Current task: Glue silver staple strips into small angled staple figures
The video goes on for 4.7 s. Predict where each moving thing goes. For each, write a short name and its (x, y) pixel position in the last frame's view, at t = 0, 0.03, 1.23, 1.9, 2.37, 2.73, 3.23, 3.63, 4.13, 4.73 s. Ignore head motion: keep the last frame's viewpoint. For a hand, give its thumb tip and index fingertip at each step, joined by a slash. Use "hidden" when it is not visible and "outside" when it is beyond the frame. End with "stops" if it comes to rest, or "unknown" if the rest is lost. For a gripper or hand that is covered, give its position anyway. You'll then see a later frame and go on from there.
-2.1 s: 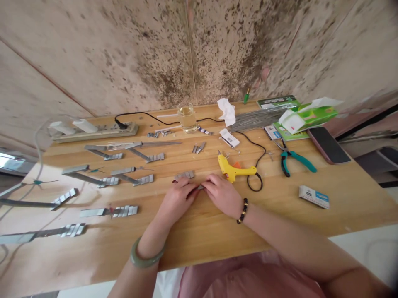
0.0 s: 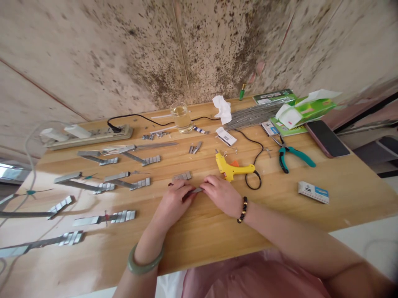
long silver staple strip: (196, 190) (196, 190) (196, 190) (193, 187) (193, 189) (189, 196) (188, 207) (190, 201) stops
left hand: (194, 191)/(197, 191) (194, 191)/(196, 191) (195, 191)/(197, 190) (192, 190)/(193, 186) (192, 191)/(194, 187) (190, 194)/(192, 191) (194, 197)/(193, 202) stops
right hand: (203, 190)/(201, 189) (203, 190)/(201, 189) (203, 190)/(200, 189) (204, 189)/(198, 176) (202, 191)/(195, 183) (200, 196)/(194, 185) (202, 195)/(192, 189) (202, 191)/(196, 186) stops

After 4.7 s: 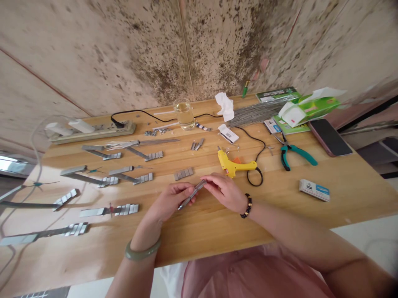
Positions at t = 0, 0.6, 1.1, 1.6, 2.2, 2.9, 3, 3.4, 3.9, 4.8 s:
left hand: (196, 189)/(196, 195) (196, 189)/(200, 187) (198, 192)/(202, 189) stops
right hand: (205, 185)/(200, 181) (205, 188)/(200, 178) (205, 191)/(201, 189) stops

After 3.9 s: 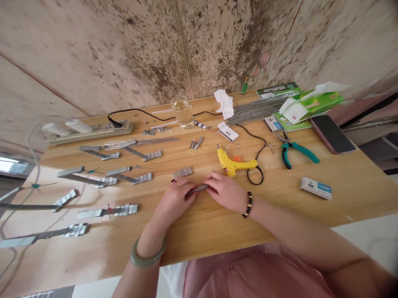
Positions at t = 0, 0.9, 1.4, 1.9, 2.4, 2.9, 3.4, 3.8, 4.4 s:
left hand: (196, 190)/(197, 191) (197, 190)/(199, 190) (174, 176)/(180, 170) (191, 185)/(191, 182) (197, 190)/(197, 191) stops

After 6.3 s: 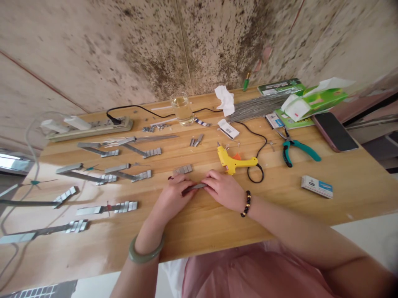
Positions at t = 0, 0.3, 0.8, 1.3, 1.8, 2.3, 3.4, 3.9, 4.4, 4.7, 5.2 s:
long silver staple strip: (195, 187) (196, 186) (195, 183) (185, 187) (192, 186) (192, 185) (194, 183) stops
left hand: (196, 187)/(197, 187) (195, 186)/(196, 187) (192, 184)/(194, 185) (168, 175)/(174, 178) (189, 185)/(188, 181) (190, 187)/(190, 188) (192, 186)/(198, 185) (196, 186)/(200, 185) (195, 185)/(198, 185) stops
right hand: (205, 188)/(202, 184) (205, 187)/(201, 182) (205, 186)/(201, 181) (206, 183)/(201, 179) (209, 190)/(201, 183) (243, 170)/(234, 158) (201, 184)/(195, 182) stops

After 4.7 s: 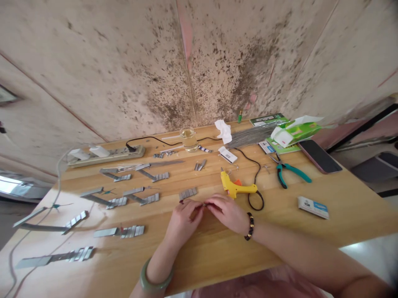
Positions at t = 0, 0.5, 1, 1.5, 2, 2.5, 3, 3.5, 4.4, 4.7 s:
long silver staple strip: (201, 205) (201, 204) (201, 205) (193, 202) (192, 201) (198, 205) (190, 209) (190, 209) (197, 211) (199, 211)
left hand: (201, 207)/(204, 207) (201, 207)/(203, 208) (201, 206)/(203, 206) (195, 201)/(196, 197) (192, 200)/(194, 195) (200, 206)/(200, 196) (186, 198)/(188, 191) (195, 209)/(196, 208) (201, 210)/(202, 212) (200, 211)/(202, 212)
right hand: (208, 205)/(202, 205) (209, 205)/(203, 205) (208, 204)/(204, 202) (209, 204)/(206, 203) (210, 204)/(211, 207) (207, 209)/(202, 202) (209, 203)/(206, 201) (214, 203)/(210, 201) (209, 206)/(209, 207) (208, 209)/(207, 209)

